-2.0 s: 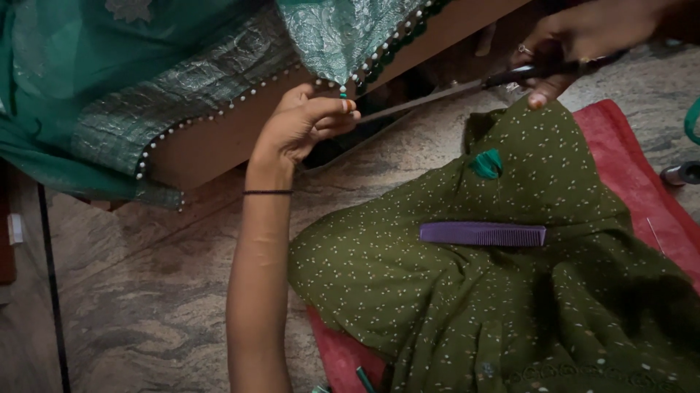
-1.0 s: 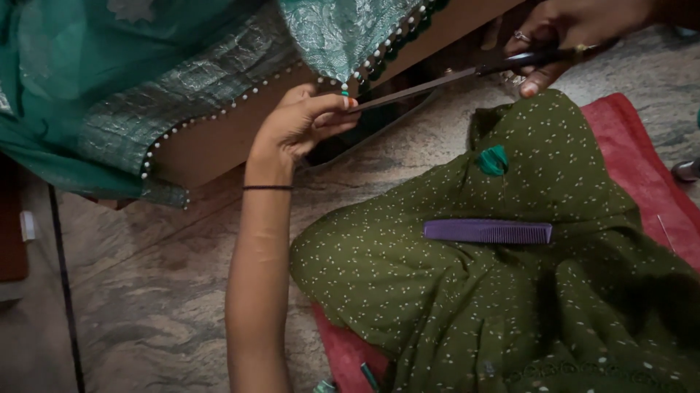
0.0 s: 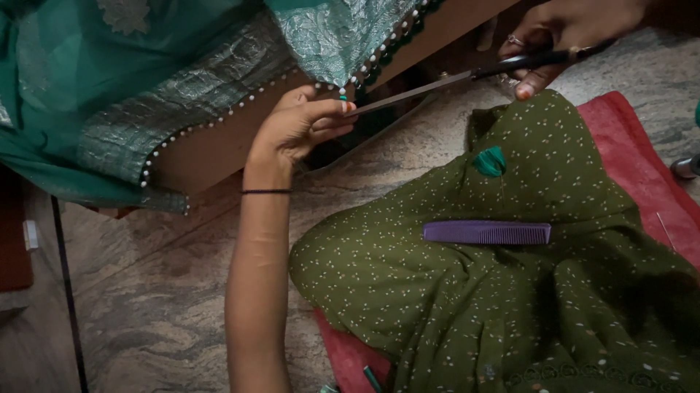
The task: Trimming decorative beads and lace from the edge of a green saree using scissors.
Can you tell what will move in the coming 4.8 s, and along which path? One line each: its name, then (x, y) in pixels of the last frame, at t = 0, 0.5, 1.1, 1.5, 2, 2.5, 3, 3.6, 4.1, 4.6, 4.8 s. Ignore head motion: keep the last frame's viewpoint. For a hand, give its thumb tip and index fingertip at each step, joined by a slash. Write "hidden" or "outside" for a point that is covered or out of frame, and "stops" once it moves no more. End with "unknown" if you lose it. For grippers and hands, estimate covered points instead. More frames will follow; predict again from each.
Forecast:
large black-handled scissors: (477, 74) (488, 77) (484, 74) (486, 75) (495, 84) (497, 77) (510, 88) (504, 80) (505, 77) (506, 76) (511, 80)
green saree with beaded silver border: (186, 74) (186, 74) (189, 72) (190, 74) (190, 72) (187, 63) (186, 52) (184, 77) (181, 82) (175, 79) (175, 79)
left hand: (343, 105)/(329, 90) (344, 102)/(335, 95) (347, 104)/(327, 90) (354, 105)/(320, 87) (353, 101)/(331, 88) (357, 96)/(356, 91) (351, 68)/(361, 71) (350, 90)/(358, 89) (353, 85)/(363, 89) stops
right hand: (523, 97)/(531, 83) (548, 88)/(539, 78) (548, 75)/(539, 47) (544, 83)/(571, 53) (569, 88)/(543, 62) (555, 89)/(571, 69) (554, 113)/(594, 93) (555, 111)/(577, 89) (550, 107)/(573, 89) (547, 103)/(592, 82) (556, 106)/(592, 86)

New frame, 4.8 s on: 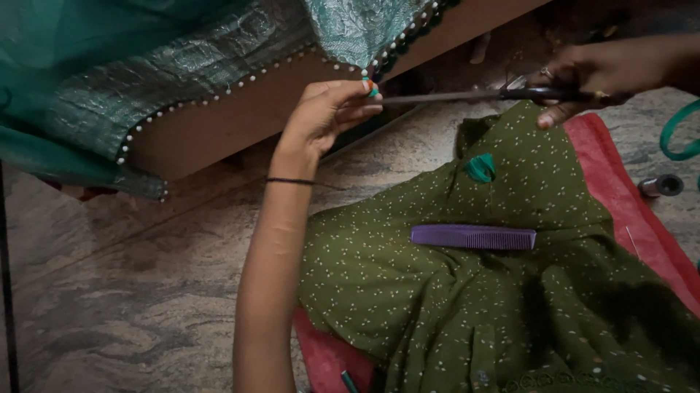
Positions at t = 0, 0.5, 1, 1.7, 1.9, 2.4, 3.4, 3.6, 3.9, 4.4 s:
large black-handled scissors: (505, 94) (503, 93) (499, 95) (499, 97) (498, 96) (501, 98) (488, 96) (489, 95) (497, 109) (492, 98)
green saree with beaded silver border: (177, 59) (176, 57) (175, 57) (183, 58) (185, 56) (187, 58) stops
right hand: (546, 121)/(579, 106) (554, 115)/(581, 95) (543, 120)/(572, 102) (550, 114)/(549, 86) (540, 126)/(554, 109) (559, 111)/(566, 103) (565, 104)/(535, 76) (540, 116)/(544, 83) (542, 133)/(561, 113) (532, 126)/(550, 111)

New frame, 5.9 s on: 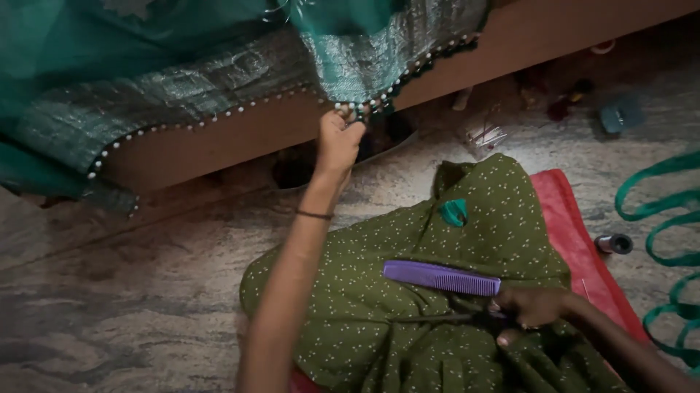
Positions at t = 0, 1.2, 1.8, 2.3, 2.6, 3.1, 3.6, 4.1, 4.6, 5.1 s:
large black-handled scissors: (476, 319) (535, 228) (543, 158) (532, 164) (513, 165) (529, 187) (510, 218) (503, 234) (495, 257) (476, 276)
green saree with beaded silver border: (191, 66) (248, 59) (256, 61) (258, 58) (255, 55) (238, 59) (221, 62) (237, 60) (246, 44) (232, 34)
left hand: (362, 124)/(365, 114) (374, 111)/(384, 97) (403, 140)/(399, 135) (398, 153)/(362, 127) (395, 150)/(366, 134) (377, 136)/(361, 128) (365, 125)/(356, 123) (368, 127)/(367, 116) (384, 124)/(386, 121) (369, 142)/(367, 148)
right hand: (503, 344)/(505, 322) (555, 264)/(546, 253) (549, 214)/(557, 183) (549, 199)/(554, 194) (549, 188)/(535, 174) (534, 244)/(535, 213) (521, 277)/(520, 238) (510, 292)/(503, 261) (502, 310)/(493, 277) (495, 303)/(485, 298)

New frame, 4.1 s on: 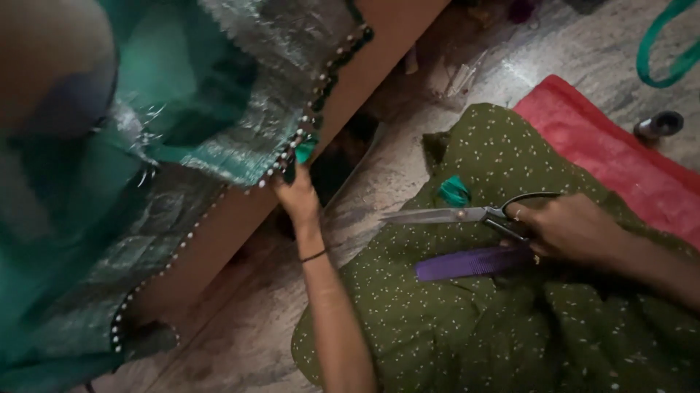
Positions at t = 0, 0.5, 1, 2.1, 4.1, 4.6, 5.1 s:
large black-handled scissors: (476, 215) (481, 239) (476, 261) (533, 271) stops
green saree with beaded silver border: (148, 169) (140, 155) (120, 157) (120, 157) hidden hidden hidden
small green thread bundle: (455, 191) (455, 191) (455, 191) (500, 191) (613, 173) stops
left hand: (299, 158)/(294, 147) (308, 151)/(311, 144) (315, 165)/(318, 170) (387, 103)/(377, 99) unknown
right hand: (531, 245)/(510, 213) (531, 266)/(509, 232) (524, 256)/(513, 252) (516, 234)/(517, 235) (682, 191)/(691, 188) (683, 203)/(681, 199) (634, 184)/(630, 180)

